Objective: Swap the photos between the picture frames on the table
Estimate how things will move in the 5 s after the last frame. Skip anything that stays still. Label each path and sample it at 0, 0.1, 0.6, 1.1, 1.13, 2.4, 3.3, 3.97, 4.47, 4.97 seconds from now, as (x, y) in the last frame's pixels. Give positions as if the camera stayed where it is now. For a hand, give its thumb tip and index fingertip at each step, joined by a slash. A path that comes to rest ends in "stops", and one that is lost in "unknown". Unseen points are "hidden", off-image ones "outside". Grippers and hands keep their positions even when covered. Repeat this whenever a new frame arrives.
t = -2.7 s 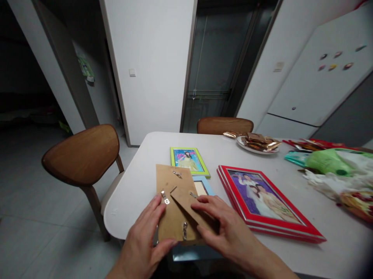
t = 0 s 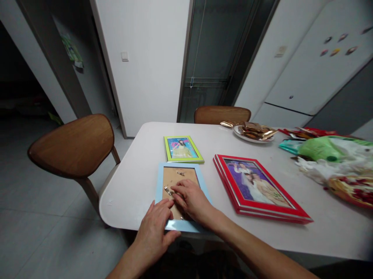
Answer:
light blue picture frame: (182, 195) (182, 195) (183, 196) (183, 196) (183, 196) (183, 197) (184, 198) (184, 181) (250, 174) (254, 179)
brown backing board with stand: (180, 190) (180, 189) (181, 195) (181, 195) (181, 195) (182, 195) (182, 195) (187, 176) hidden hidden
left hand: (176, 232)/(176, 220) (176, 233)/(176, 220) (176, 233)/(175, 221) (176, 232)/(175, 220) (176, 232)/(175, 220) (176, 232)/(176, 216) (175, 236)/(177, 216) (190, 215)/(182, 213) (262, 198)/(225, 167) (253, 215)/(236, 183)
right hand: (175, 195)/(170, 192) (169, 191)/(167, 192) (174, 182)/(171, 182) (180, 169)/(178, 168) (180, 168)/(179, 168) (175, 169)/(175, 171) (180, 166)/(180, 167) (210, 190)/(201, 188) (278, 176)/(270, 162) (283, 181)/(276, 172)

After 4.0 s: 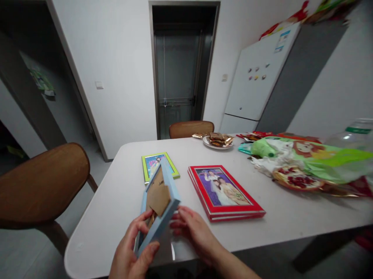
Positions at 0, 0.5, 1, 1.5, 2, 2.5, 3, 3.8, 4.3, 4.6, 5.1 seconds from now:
light blue picture frame: (157, 203) (209, 184) (220, 186) (220, 173) (225, 176) stops
lime green picture frame: (159, 164) (159, 164) (159, 164) (159, 164) (165, 167) (166, 188) (172, 212) (170, 218) stops
photo of girl in yellow dress: (154, 164) (154, 164) (154, 164) (154, 164) (164, 167) (165, 187) (170, 210) hidden hidden hidden hidden
left hand: (155, 240)/(151, 240) (205, 208)/(184, 184) (221, 222)/(205, 194) (212, 192)/(202, 174) (172, 190)/(164, 181) (173, 224)/(167, 204) (167, 253)/(170, 233) (153, 253)/(145, 228) (162, 264)/(163, 250) (164, 263)/(165, 252) (164, 264)/(165, 240)
right hand: (179, 207)/(173, 206) (229, 182)/(224, 170) (240, 183)/(235, 176) (250, 174)/(248, 165) (195, 213)/(190, 202) (194, 206)/(192, 191) (196, 199)/(192, 188) (182, 234)/(166, 224) (177, 245)/(170, 242) (174, 233)/(170, 229) (187, 207)/(184, 209)

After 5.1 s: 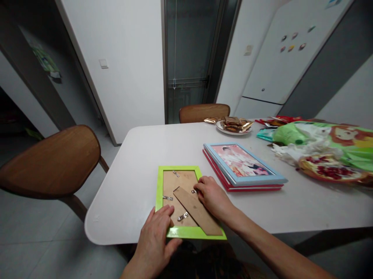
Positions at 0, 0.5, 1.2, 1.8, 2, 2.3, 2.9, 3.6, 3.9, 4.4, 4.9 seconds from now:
brown backing board with stand: (184, 198) (182, 197) (182, 199) (183, 196) (182, 193) (164, 192) (137, 202) (122, 199) stops
photo of girl in yellow dress: hidden hidden hidden hidden hidden (189, 182) (189, 182) (162, 186) (157, 196) (159, 196) (157, 190)
left hand: (175, 239)/(175, 218) (175, 239)/(177, 215) (175, 239)/(176, 212) (178, 235)/(178, 215) (171, 216)/(167, 198) (149, 197)/(145, 189) (123, 205)/(121, 195) (158, 198)/(158, 179) (136, 208)/(133, 194) (138, 211)/(140, 201) (162, 218)/(166, 193)
right hand: (197, 190)/(194, 191) (166, 198)/(168, 199) (174, 175)/(173, 174) (186, 202)/(183, 194) (186, 197)/(183, 190) (180, 195)/(178, 183) (208, 187)/(204, 172) (203, 181)/(205, 164) (207, 185)/(206, 172) (205, 186)/(203, 176) (168, 186)/(168, 165)

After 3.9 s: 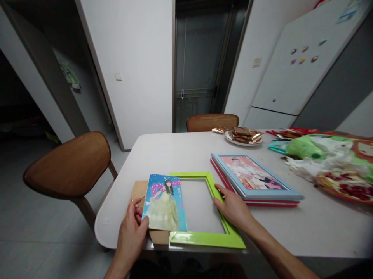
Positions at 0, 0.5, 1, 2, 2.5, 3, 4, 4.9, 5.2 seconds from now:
brown backing board with stand: (139, 198) (139, 198) (139, 198) (139, 198) (139, 198) (143, 207) (195, 209) (193, 199) (193, 200)
photo of girl in yellow dress: (165, 203) (167, 204) (166, 197) (200, 204) (197, 202) (196, 205) hidden hidden hidden
left hand: (146, 214)/(142, 200) (147, 217)/(149, 207) (170, 226)/(175, 201) (184, 232)/(183, 209) (189, 233)/(187, 214) (137, 241)/(136, 215) (195, 238)/(189, 208) (192, 244)/(188, 228) (191, 243)/(189, 227)
right hand: (217, 196)/(215, 183) (214, 197)/(212, 187) (177, 194)/(177, 173) (211, 191)/(201, 180) (204, 188)/(207, 186) (153, 232)/(155, 211) (219, 225)/(205, 206) (209, 196)/(203, 195) (207, 192)/(203, 195)

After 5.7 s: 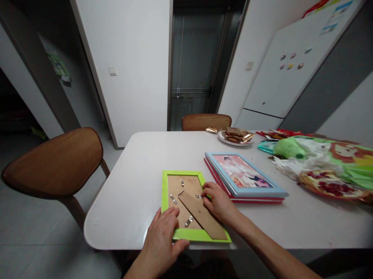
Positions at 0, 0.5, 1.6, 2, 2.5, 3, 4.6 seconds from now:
light blue picture frame: (242, 172) (242, 172) (242, 172) (242, 172) (242, 172) (242, 172) (180, 170)
lime green picture frame: (191, 204) (191, 204) (187, 205) (188, 205) (189, 205) (200, 183) (180, 153)
brown backing board with stand: (189, 202) (189, 203) (187, 202) (187, 201) (187, 202) (198, 179) hidden
stack of red picture frames: (251, 200) (251, 200) (251, 200) (251, 200) (251, 200) (251, 200) (184, 175)
left hand: (184, 243)/(182, 215) (184, 243)/(183, 218) (184, 246)/(182, 217) (184, 245)/(182, 217) (184, 247)/(183, 224) (200, 219)/(196, 215) (166, 173)/(163, 159)
right hand: (204, 196)/(200, 198) (180, 180)/(179, 183) (172, 199)/(171, 200) (176, 203)/(172, 204) (196, 238)/(185, 227) (215, 199)/(204, 197) (196, 157)/(196, 155)

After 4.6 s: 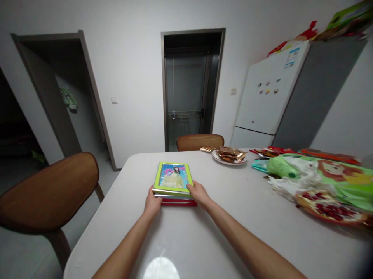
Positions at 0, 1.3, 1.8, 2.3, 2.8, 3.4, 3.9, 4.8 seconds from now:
light blue picture frame: (174, 196) (165, 180) stops
lime green picture frame: (173, 177) (159, 183) (159, 183) (161, 189) (187, 237) (174, 255) (174, 252) (172, 252)
brown backing board with stand: hidden hidden hidden hidden (185, 237) (174, 251) stops
photo of girl in yellow dress: (173, 177) (158, 182) (158, 182) (161, 188) hidden hidden hidden hidden
stack of red picture frames: (177, 202) (159, 206) stops
left hand: (159, 200)/(156, 184) (152, 177)/(157, 177) (143, 176)/(157, 199) (158, 199)/(161, 200) outside/(183, 258) outside outside outside
right hand: (188, 182)/(188, 179) (172, 178)/(165, 178) (165, 178)/(162, 198) (164, 212)/(162, 206) (215, 211)/(203, 197) (192, 237)/(188, 214) (192, 239)/(187, 225) (168, 217)/(167, 218)

